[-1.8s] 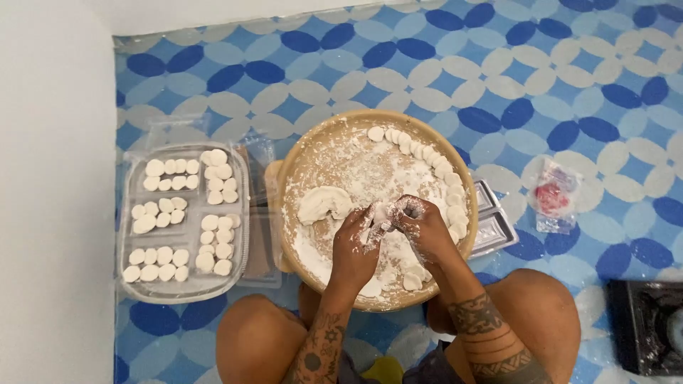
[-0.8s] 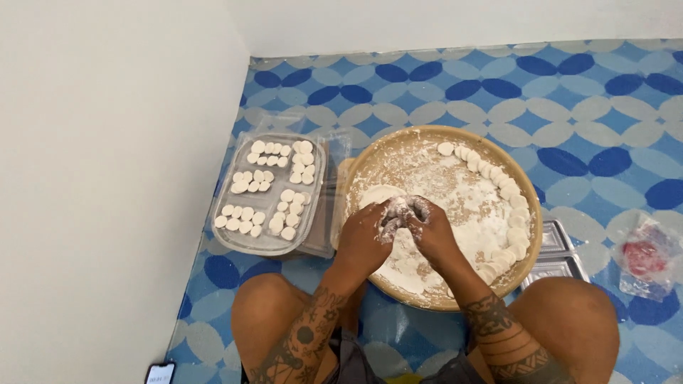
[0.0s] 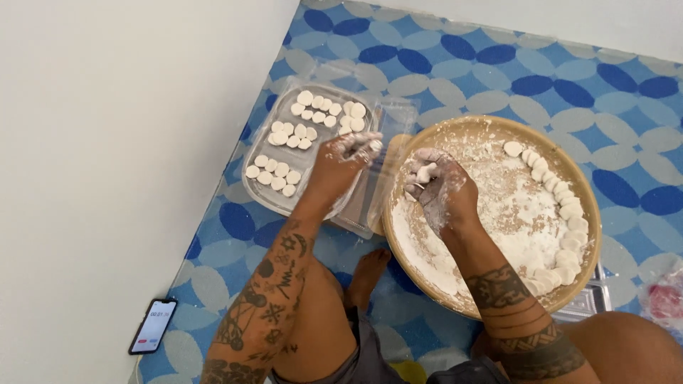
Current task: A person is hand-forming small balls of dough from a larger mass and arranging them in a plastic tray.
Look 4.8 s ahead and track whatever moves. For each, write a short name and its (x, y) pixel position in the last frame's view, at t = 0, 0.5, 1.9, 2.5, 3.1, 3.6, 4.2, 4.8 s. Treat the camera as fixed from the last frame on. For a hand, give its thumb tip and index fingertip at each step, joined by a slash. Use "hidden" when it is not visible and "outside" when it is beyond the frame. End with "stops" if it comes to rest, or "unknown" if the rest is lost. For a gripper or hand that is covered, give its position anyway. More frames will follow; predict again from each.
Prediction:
small white dough piece: (425, 173) hidden (506, 190) (587, 223) (601, 193) (601, 173) (584, 191) (588, 190)
left hand: (379, 147)/(379, 139) (315, 191)/(318, 189) (495, 209)/(489, 195) (585, 244)/(581, 212) (598, 202)/(605, 183) (590, 185)/(581, 168) (577, 194)/(572, 188) (582, 192)/(580, 199)
right hand: (427, 170)/(421, 159) (331, 182)/(329, 178) (505, 191)/(502, 192) (607, 221)/(590, 216) (616, 187)/(592, 192) (619, 177)/(602, 170) (606, 188)/(581, 212) (602, 190)/(582, 209)

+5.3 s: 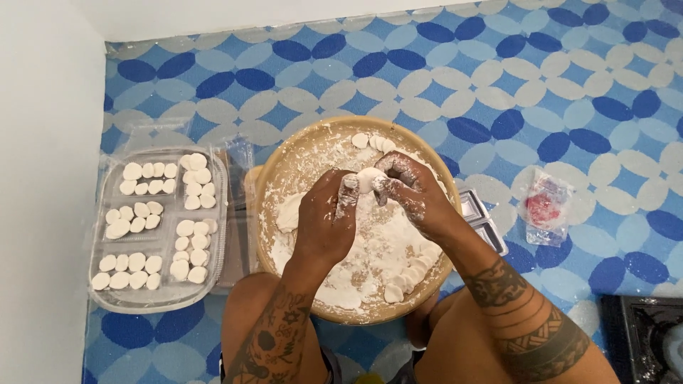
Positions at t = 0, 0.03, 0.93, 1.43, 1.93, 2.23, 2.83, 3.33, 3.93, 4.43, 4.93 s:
small white dough piece: (369, 178) (372, 177) (373, 199) (372, 204) (366, 209) (371, 209) (372, 210) (372, 211) (380, 208) (381, 201) (373, 193)
left hand: (348, 186)/(358, 179) (352, 183)/(361, 174) (368, 208)/(367, 194) (371, 221)/(364, 193) (370, 223)/(352, 192) (376, 232)/(366, 197) (380, 235)/(364, 192) (372, 221)/(365, 198) (375, 228)/(368, 199) (371, 218)/(364, 195) (358, 207)/(356, 199)
right hand: (375, 177)/(372, 183) (375, 178)/(373, 182) (365, 200)/(364, 197) (367, 215)/(364, 207) (366, 219)/(363, 211) (367, 212)/(370, 214) (374, 200)/(370, 207) (370, 219)/(364, 203) (370, 215)/(369, 214) (374, 212)/(372, 203) (380, 210)/(371, 189)

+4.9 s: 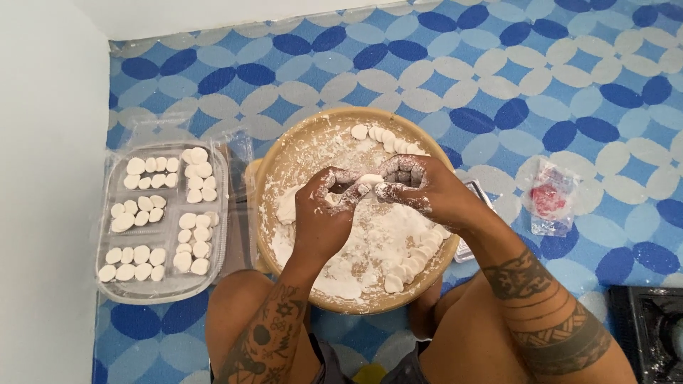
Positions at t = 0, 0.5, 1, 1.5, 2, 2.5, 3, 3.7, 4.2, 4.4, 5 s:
left hand: (356, 195)/(354, 187) (369, 190)/(359, 167) (359, 197)/(355, 186) (362, 188)/(358, 184) (365, 186)/(359, 182) (366, 182)/(365, 185) (364, 180)/(364, 174) (356, 179)/(347, 170) (365, 193)/(364, 185) (369, 198)/(368, 189) (371, 200)/(369, 187)
right hand: (376, 196)/(367, 176) (391, 181)/(385, 171) (376, 184)/(375, 179) (374, 191)/(374, 176) (379, 197)/(377, 184) (380, 203)/(380, 195) (376, 183)/(376, 176) (374, 184)/(369, 170) (382, 182)/(379, 175) (387, 183)/(385, 183) (380, 174)/(381, 179)

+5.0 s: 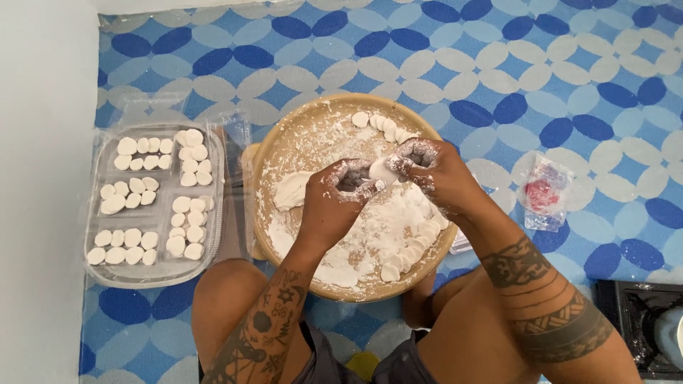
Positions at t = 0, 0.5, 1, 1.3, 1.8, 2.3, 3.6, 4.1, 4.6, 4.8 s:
small white dough piece: (382, 171) (381, 164) (380, 167) (390, 175) (396, 201) (374, 266) (367, 268) stops
small white dough piece: hidden hidden hidden hidden hidden hidden hidden hidden (347, 194) (378, 186)
left hand: (376, 186)/(373, 173) (367, 182)/(368, 180) (370, 171)/(370, 175) (374, 183)/(372, 175) (394, 203)/(390, 198) (365, 264)/(369, 261) (330, 205)/(308, 191) (324, 209)/(309, 202) (359, 201)/(355, 189) (366, 204)/(357, 168)
right hand: (387, 159)/(388, 164) (389, 168)/(388, 165) (381, 168)/(379, 160) (399, 158)/(393, 167) (409, 201)/(410, 200) (417, 232)/(415, 221) (385, 248)/(385, 232) (401, 250)/(401, 231) (387, 224)/(391, 183) (389, 200)/(385, 184)

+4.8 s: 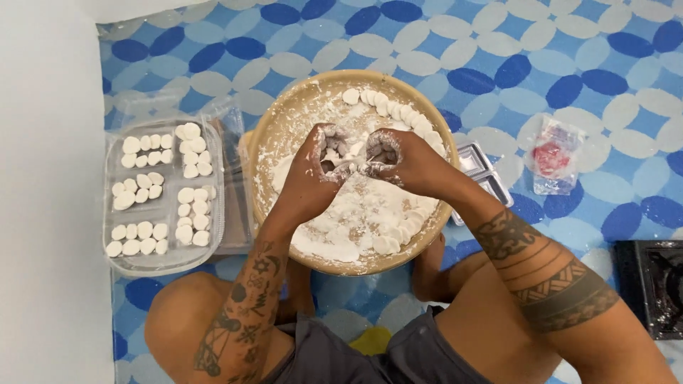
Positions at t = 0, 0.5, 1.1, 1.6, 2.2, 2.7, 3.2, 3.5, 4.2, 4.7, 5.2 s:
small white dough piece: (356, 153) (342, 128) (339, 91) (353, 90) (368, 100) (351, 109) (349, 127) (364, 111) (394, 121) (365, 123) (364, 128)
left hand: (346, 171)/(335, 137) (330, 148)/(322, 125) (320, 103)/(313, 79) (323, 99)/(314, 81) (314, 109)/(300, 95) (323, 127)/(321, 105) (312, 134)/(320, 119) (323, 134)/(326, 113) (320, 170)/(323, 151) (350, 144)/(351, 127) (350, 143)/(345, 135)
right hand: (367, 165)/(362, 150) (348, 134)/(343, 134) (332, 106)/(334, 84) (354, 83)/(350, 84) (373, 86)/(362, 100) (343, 117)/(343, 97) (343, 139)/(340, 132) (359, 112)/(356, 104) (398, 112)/(392, 110) (353, 126)/(347, 105) (366, 142)/(356, 124)

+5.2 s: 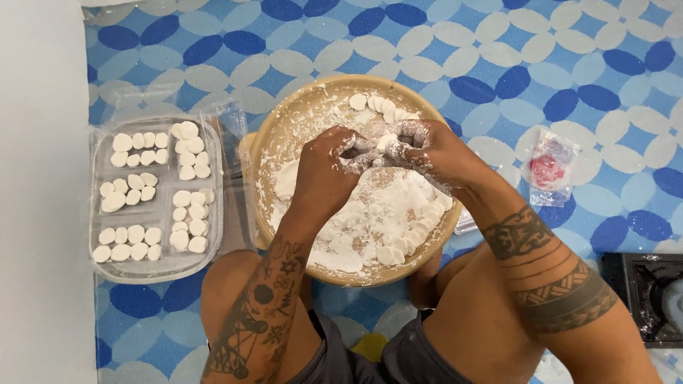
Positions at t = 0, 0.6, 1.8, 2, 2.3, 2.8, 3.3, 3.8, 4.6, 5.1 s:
small white dough piece: (387, 143) (375, 137) (389, 137) (386, 135) (389, 132) (384, 140) (384, 139) (382, 137) (386, 165) (386, 156)
left hand: (372, 158)/(366, 149) (362, 141)/(363, 134) (376, 152)/(378, 146) (375, 152)/(374, 137) (382, 154)/(374, 122) (381, 159)/(377, 130) (377, 159)/(371, 131) (380, 151)/(370, 131) (378, 181)/(371, 148) (371, 172)/(368, 150)
right hand: (390, 158)/(380, 139) (392, 139)/(376, 139) (384, 136)/(385, 143) (382, 140)/(376, 134) (402, 128)/(397, 127) (383, 146)/(378, 144) (384, 140)/(379, 141) (387, 155)/(382, 139) (391, 161)/(390, 183) (372, 172)/(380, 164)

